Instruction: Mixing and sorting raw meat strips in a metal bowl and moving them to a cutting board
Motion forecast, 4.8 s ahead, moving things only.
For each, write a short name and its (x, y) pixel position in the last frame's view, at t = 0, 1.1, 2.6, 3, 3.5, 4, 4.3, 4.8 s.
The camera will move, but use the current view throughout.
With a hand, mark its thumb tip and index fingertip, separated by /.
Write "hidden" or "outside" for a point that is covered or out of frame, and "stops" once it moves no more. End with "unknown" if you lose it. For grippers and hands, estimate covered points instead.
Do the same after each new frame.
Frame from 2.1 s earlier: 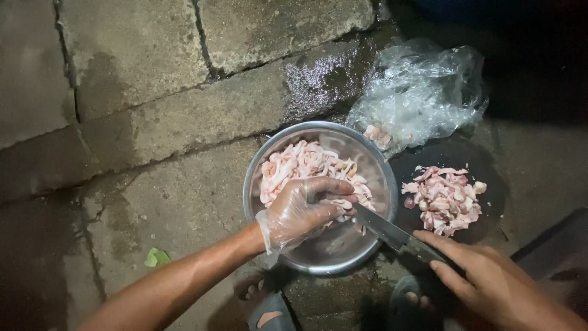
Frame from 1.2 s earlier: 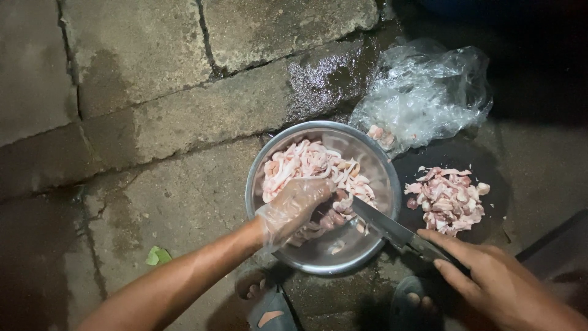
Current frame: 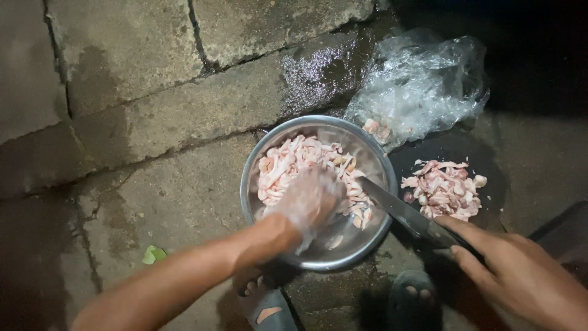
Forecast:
kitchen knife: (423, 225) (397, 259) (407, 254) (452, 242) (441, 217) (414, 227) (408, 227) (412, 231)
heap of pale raw meat strips: (308, 170) (320, 194) (307, 162) (298, 176) (296, 177) (296, 184) (298, 184) (301, 188)
left hand: (343, 208)/(324, 198) (357, 148)/(342, 153) (387, 174)/(382, 176) (347, 197)/(359, 180) (341, 230)/(359, 208) (318, 243)/(331, 239) (306, 224)/(317, 227) (310, 235)/(315, 218)
right hand: (456, 253)/(433, 218) (425, 298)/(415, 255) (436, 297)/(424, 272) (512, 277)/(481, 239) (486, 251)/(464, 208) (446, 252)/(425, 220) (441, 253)/(422, 220) (449, 257)/(427, 222)

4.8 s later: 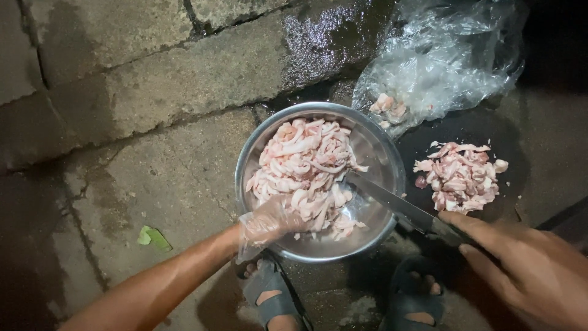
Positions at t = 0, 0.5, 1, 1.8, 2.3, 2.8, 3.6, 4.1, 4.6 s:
kitchen knife: (424, 220) (428, 220) (436, 219) (427, 226) (416, 214) (422, 227) (419, 235) (429, 210) (424, 209)
heap of pale raw meat strips: (305, 171) (303, 168) (305, 170) (309, 175) (317, 164) (322, 166) (310, 173) stops
left hand: (315, 224)/(320, 204) (323, 222)/(351, 191) (349, 207)/(348, 199) (270, 228)/(288, 205) (296, 195)/(318, 173) (306, 199)/(322, 184) (270, 222)/(274, 216) (265, 220)/(272, 218) (275, 221)/(274, 207)
right hand: (465, 250)/(442, 211) (471, 253)/(450, 214) (477, 251)/(456, 209) (469, 257)/(448, 215) (454, 250)/(435, 208) (449, 253)/(439, 222) (398, 326)/(416, 258) (468, 252)/(450, 204) (456, 260)/(445, 216)

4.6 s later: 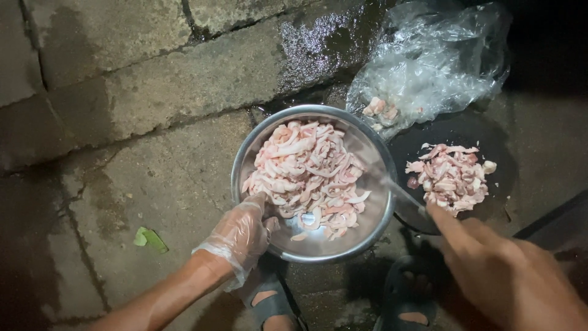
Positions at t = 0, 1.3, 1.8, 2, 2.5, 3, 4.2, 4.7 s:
kitchen knife: (415, 208) (409, 212) (393, 205) (386, 205) (390, 219) (414, 245) (406, 243) (436, 229)
heap of pale raw meat strips: (308, 172) (309, 174) (311, 173) (312, 172) (317, 171) (323, 176) (319, 173) (319, 179)
left hand: (270, 221)/(270, 207) (274, 219)/(258, 179) (296, 191)/(283, 165) (303, 188)/(296, 176) (319, 196)/(310, 202) (323, 224)/(319, 185) (280, 226)/(316, 194) (292, 226)/(292, 211)
right hand: (446, 257)/(435, 215) (443, 267)/(426, 212) (426, 229)/(409, 202) (417, 224)/(400, 198) (418, 241)/(402, 213) (460, 280)/(434, 239) (459, 288)/(430, 241) (491, 275)/(466, 229)

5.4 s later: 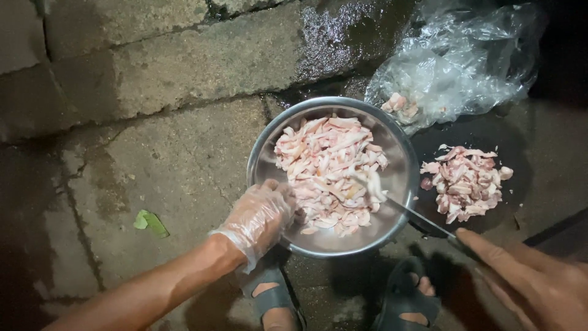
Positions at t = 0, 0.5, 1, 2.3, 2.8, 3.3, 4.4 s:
kitchen knife: (436, 228) (429, 211) (424, 242) (400, 234) (402, 250) (459, 193) (426, 206)
left hand: (283, 218)/(290, 205) (283, 197)/(293, 180) (303, 209)/(301, 197) (293, 212)/(291, 213) (342, 227)/(344, 215) (306, 186)/(272, 148) (329, 156)/(330, 141)
right hand: (481, 281)/(460, 230) (474, 264)/(450, 209) (473, 294)/(447, 232) (443, 268)/(414, 228) (449, 296)/(421, 238) (505, 228)/(487, 195) (466, 235)/(443, 199)

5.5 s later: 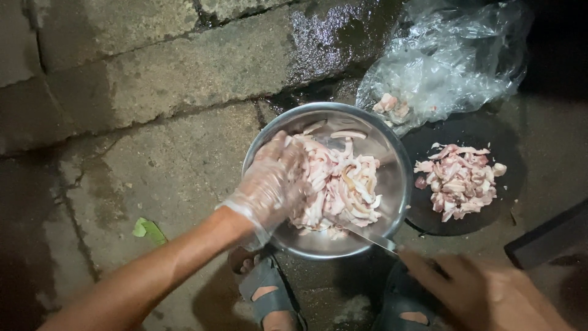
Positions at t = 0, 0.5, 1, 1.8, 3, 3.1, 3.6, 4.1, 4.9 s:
kitchen knife: (381, 245) (408, 241) (438, 216) (384, 234) (395, 229) (395, 229) (409, 232) (408, 232) (430, 247)
heap of pale raw meat strips: (333, 186) (328, 185) (336, 183) (311, 168) (331, 188) (328, 191) (335, 188) (330, 181) (324, 185)
left hand: (306, 185)/(302, 142) (292, 197)/(296, 164) (307, 205)/(316, 173) (362, 169)/(359, 168) (322, 168)/(333, 165) (329, 159)/(334, 158) (335, 165)/(334, 171) (319, 207)/(332, 214) (308, 197)/(307, 203)
right hand: (409, 312)/(402, 247) (436, 316)/(428, 238) (462, 303)/(466, 221) (408, 305)/(401, 261) (405, 316)/(417, 244) (404, 315)/(418, 243) (411, 314)/(424, 233) (404, 318)/(426, 232) (487, 297)/(453, 256)

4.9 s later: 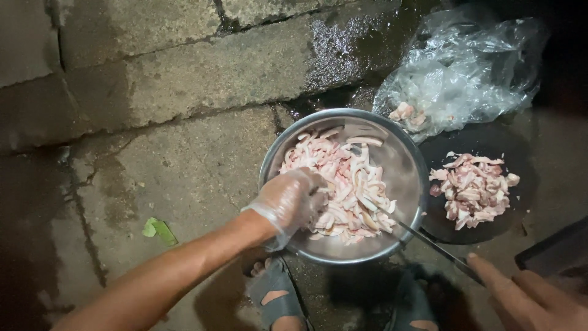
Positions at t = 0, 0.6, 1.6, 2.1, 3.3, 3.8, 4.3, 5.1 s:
kitchen knife: (446, 254) (424, 262) (445, 240) (430, 240) (448, 243) (449, 229) (426, 220) (431, 232)
heap of pale raw meat strips: (342, 188) (343, 189) (350, 192) (352, 193) (353, 193) (341, 188) (341, 186) (346, 186)
left hand: (326, 200)/(324, 207) (316, 191)/(313, 193) (332, 178)/(344, 165) (334, 162)/(352, 167) (336, 179)/(352, 157) (312, 175)/(284, 155) (321, 176)/(310, 164) (314, 203)/(304, 178)
right hand: (505, 305)/(470, 263) (421, 316)/(453, 260) outside/(471, 229) (489, 297)/(461, 256) (487, 308)/(475, 244) (492, 265)/(473, 223) (461, 239)/(443, 215) (462, 259)/(443, 228)

